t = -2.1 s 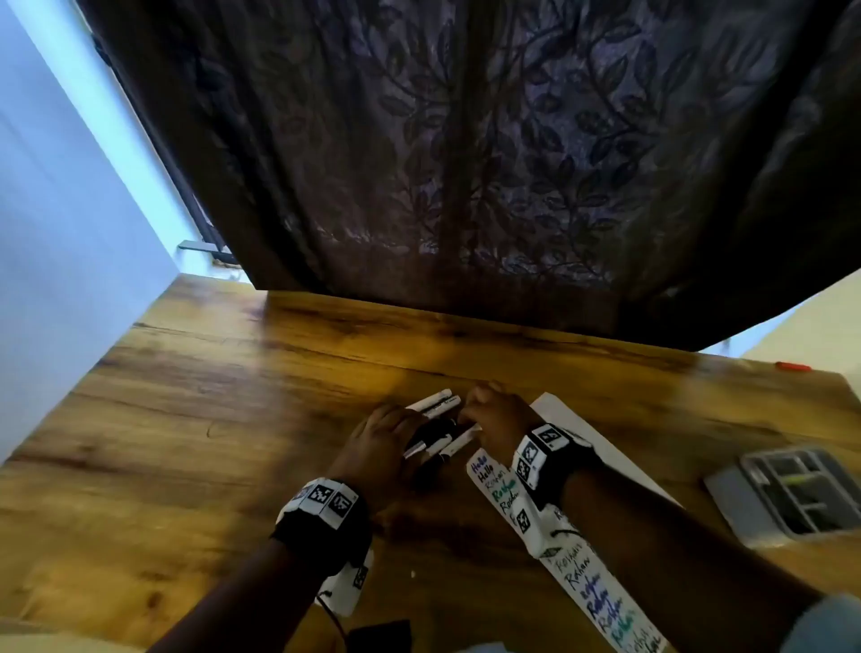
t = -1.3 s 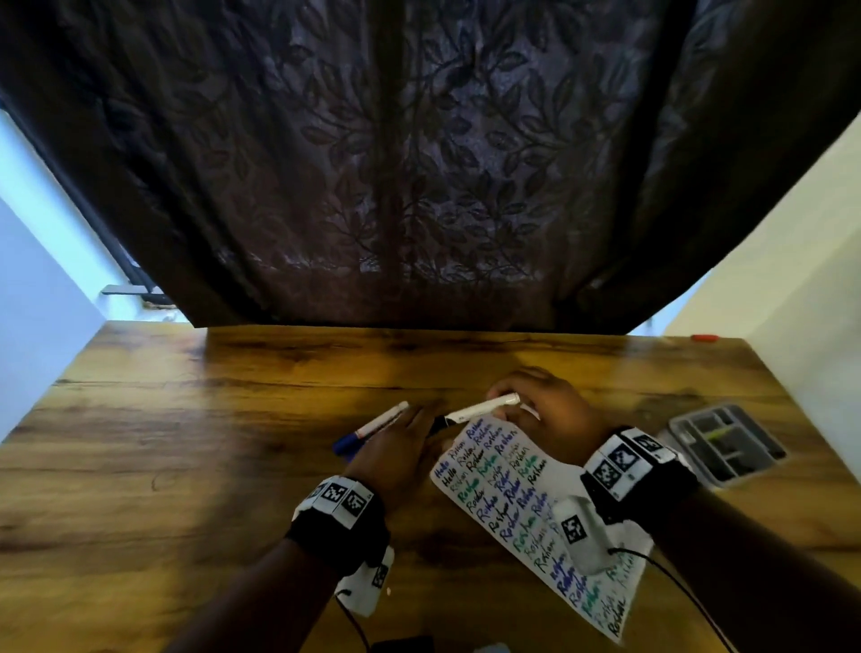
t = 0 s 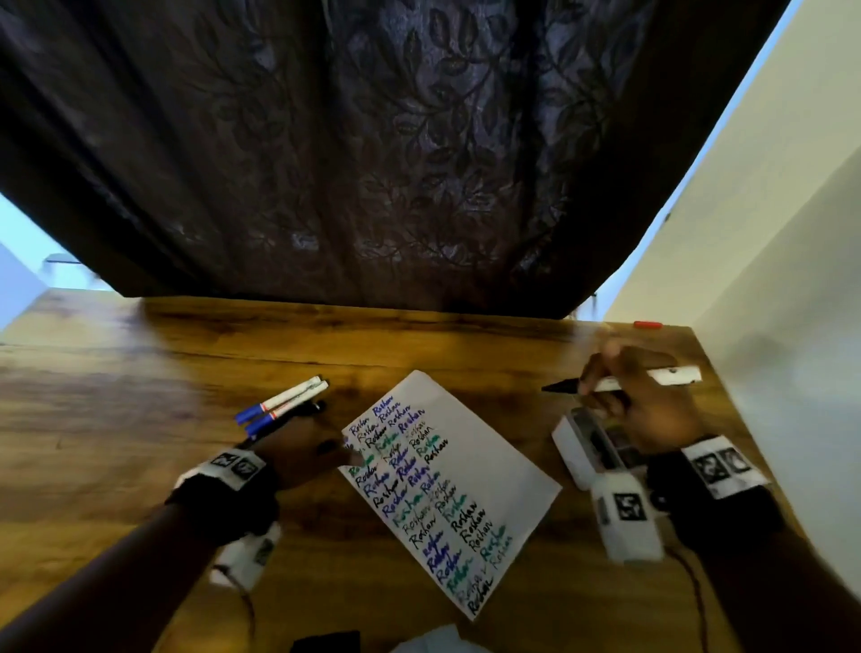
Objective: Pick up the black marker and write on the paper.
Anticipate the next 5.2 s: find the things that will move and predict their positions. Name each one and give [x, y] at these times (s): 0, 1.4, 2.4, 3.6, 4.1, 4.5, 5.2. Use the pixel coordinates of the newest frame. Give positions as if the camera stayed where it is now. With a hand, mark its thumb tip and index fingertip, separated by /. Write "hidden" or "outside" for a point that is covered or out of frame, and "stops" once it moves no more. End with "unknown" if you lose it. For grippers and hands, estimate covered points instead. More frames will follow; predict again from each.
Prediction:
white marker with black cap: [626, 381] [478, 457] [483, 456] [490, 452] [490, 452] [491, 450] [501, 433]
left hand: [365, 460]/[339, 468] [417, 484]/[406, 430] [417, 484]/[407, 432] [420, 484]/[409, 432] [419, 483]/[407, 432] [421, 483]/[408, 431] [389, 451]/[388, 431]
right hand: [594, 343]/[578, 385] [461, 461]/[460, 460] [466, 461]/[467, 459] [471, 453]/[474, 452] [472, 455]/[474, 453] [473, 456]/[479, 452] [479, 430]/[476, 421]

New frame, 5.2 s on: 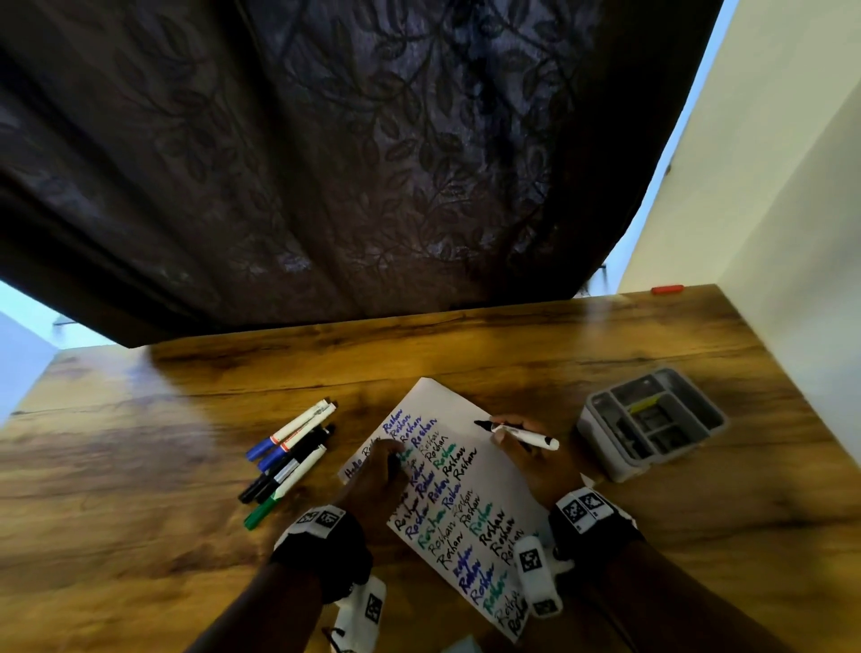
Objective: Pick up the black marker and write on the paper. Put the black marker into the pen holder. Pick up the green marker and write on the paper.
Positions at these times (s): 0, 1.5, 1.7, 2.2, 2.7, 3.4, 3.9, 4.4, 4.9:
white marker with black cap: [518, 435] [477, 449] [514, 442] [599, 413] [686, 352] [675, 375] [661, 366] stops
white marker with green cap: [285, 486] [285, 486] [285, 486] [285, 486] [285, 486] [285, 486] [285, 486] [294, 479] [340, 449]
left hand: [405, 469]/[401, 447] [417, 475]/[424, 469] [459, 469]/[462, 463] [635, 424]/[614, 408] [634, 423]/[634, 409] [579, 424]/[579, 413] [325, 459]/[327, 453] [289, 500]/[272, 484] [322, 475]/[327, 462]
right hand: [495, 433]/[491, 425] [435, 453]/[444, 463] [480, 445]/[484, 449] [612, 437]/[618, 429] [703, 345]/[712, 347] [677, 348]/[685, 338] [415, 451]/[411, 451] [445, 456]/[440, 452] [457, 461]/[455, 433]

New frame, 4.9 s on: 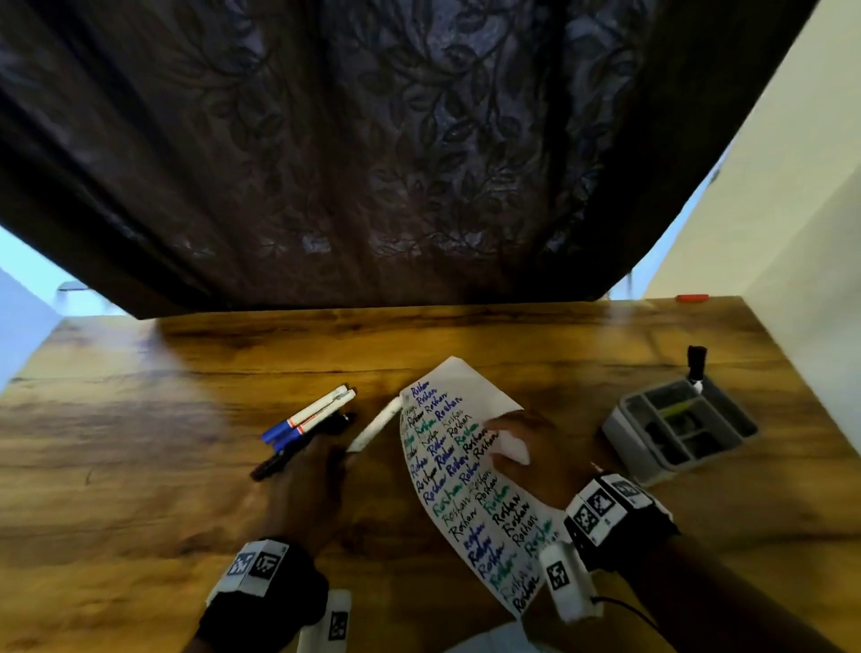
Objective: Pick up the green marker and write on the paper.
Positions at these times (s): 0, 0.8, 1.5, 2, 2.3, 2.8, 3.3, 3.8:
white marker with green cap: [363, 436] [570, 421] [539, 445] [534, 460] [534, 463] [534, 463] [538, 461] [542, 460]
left hand: [347, 462]/[352, 449] [476, 425]/[487, 445] [482, 473]/[481, 417] stops
right hand: [488, 456]/[483, 427] [559, 376]/[504, 380] [513, 451]/[512, 440] [514, 463]/[513, 455] [511, 466]/[514, 461] [513, 466]/[517, 460] [518, 464]/[521, 458] [522, 462]/[524, 455]

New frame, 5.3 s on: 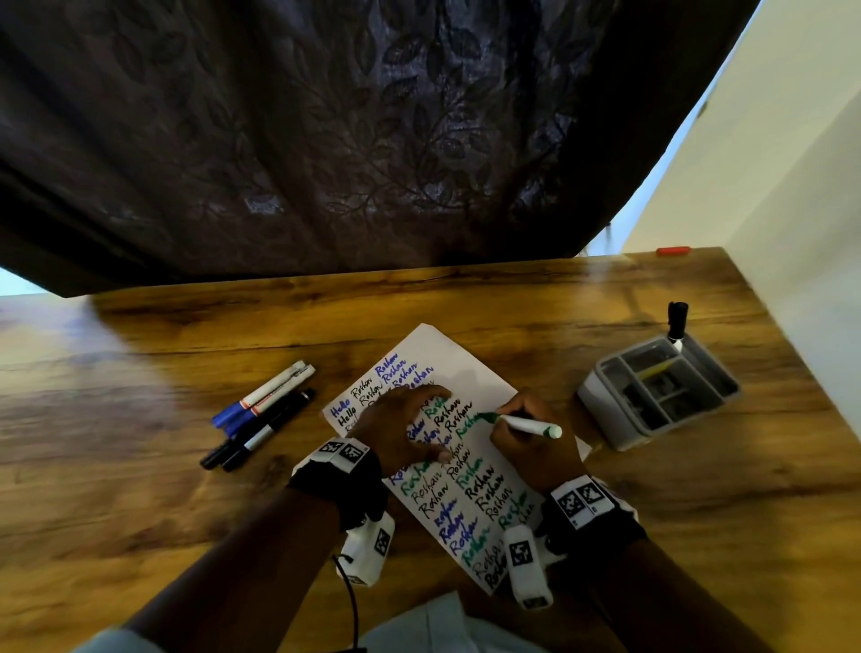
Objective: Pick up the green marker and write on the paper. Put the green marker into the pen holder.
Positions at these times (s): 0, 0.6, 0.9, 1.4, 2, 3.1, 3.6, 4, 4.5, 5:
white marker with green cap: [521, 424] [529, 408] [529, 395] [524, 379] [584, 362] [760, 316] [696, 328] stops
left hand: [455, 453]/[447, 391] [456, 445]/[424, 357] [423, 403]/[428, 368] [461, 413]/[461, 365] [516, 362]/[544, 368] [689, 373]/[677, 346] [659, 373]/[651, 355] [651, 372]/[649, 354] [452, 414]/[451, 406] [270, 451]/[254, 424]
right hand: [497, 426]/[506, 420] [504, 404]/[509, 399] [498, 393]/[508, 389] [505, 383]/[501, 392] [554, 369]/[558, 387] [759, 315]/[756, 309] [696, 341]/[694, 328] [706, 337]/[711, 313] [555, 359]/[554, 348] [453, 401]/[446, 397]

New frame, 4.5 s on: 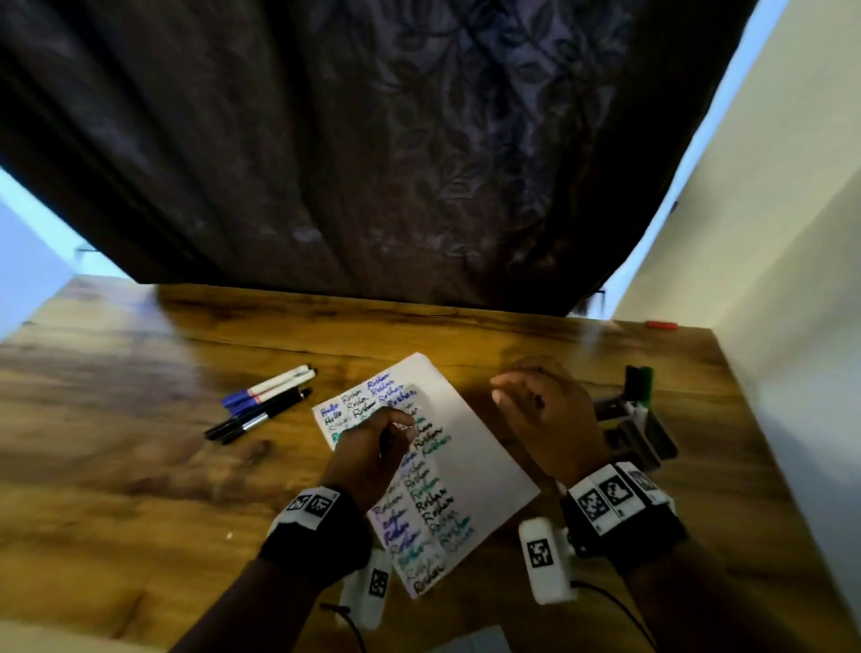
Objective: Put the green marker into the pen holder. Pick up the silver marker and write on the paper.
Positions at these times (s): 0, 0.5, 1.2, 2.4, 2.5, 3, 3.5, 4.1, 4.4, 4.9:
black and silver marker: [265, 417] [265, 414] [276, 398] [497, 428] [580, 394] [474, 442] [471, 466] stops
left hand: [410, 429]/[411, 422] [259, 435]/[251, 410] [273, 415]/[273, 419] [441, 435]/[443, 439] [395, 410]/[396, 420] [422, 465]/[408, 428] stops
right hand: [498, 395]/[499, 385] [407, 415]/[403, 411] [417, 425]/[412, 422] [487, 390]/[469, 430] [560, 361]/[543, 393] [448, 437]/[453, 429] [453, 467]/[455, 461] stops

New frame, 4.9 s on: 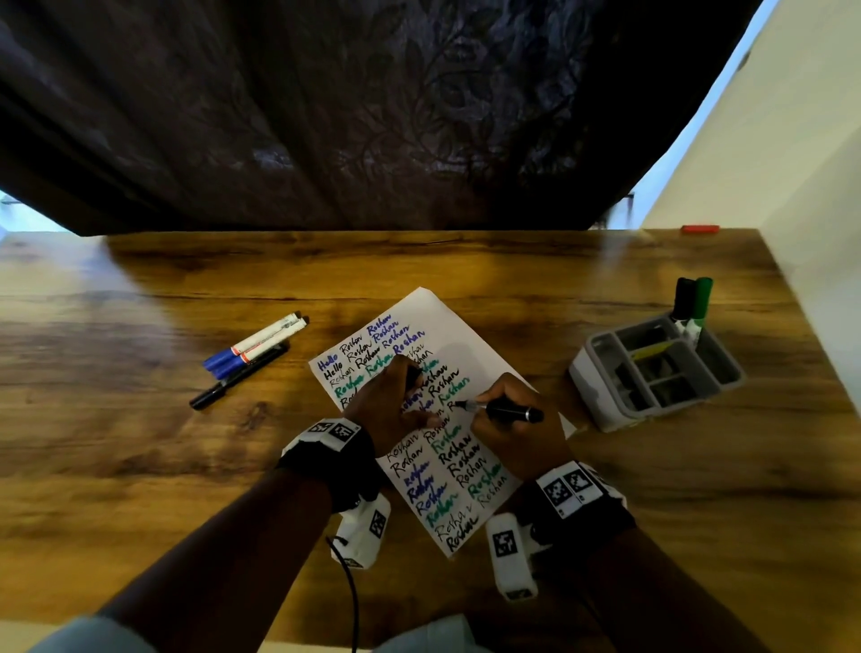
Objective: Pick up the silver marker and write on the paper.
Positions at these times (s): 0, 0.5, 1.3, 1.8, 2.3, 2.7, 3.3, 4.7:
black and silver marker: [499, 411] [502, 407] [507, 405] [509, 402] [516, 398] [520, 383] [512, 350] [595, 359]
left hand: [443, 418]/[417, 377] [442, 417]/[417, 376] [442, 418]/[416, 377] [442, 419]/[417, 376] [442, 417]/[417, 378] [441, 403]/[421, 381] [444, 374]/[446, 378] [571, 368]/[561, 356]
right hand: [477, 415]/[484, 405] [481, 412]/[489, 406] [484, 406]/[493, 399] [489, 392]/[496, 396] [491, 393]/[498, 391] [500, 382]/[498, 380] [497, 355]/[490, 357] [674, 341]/[665, 323]

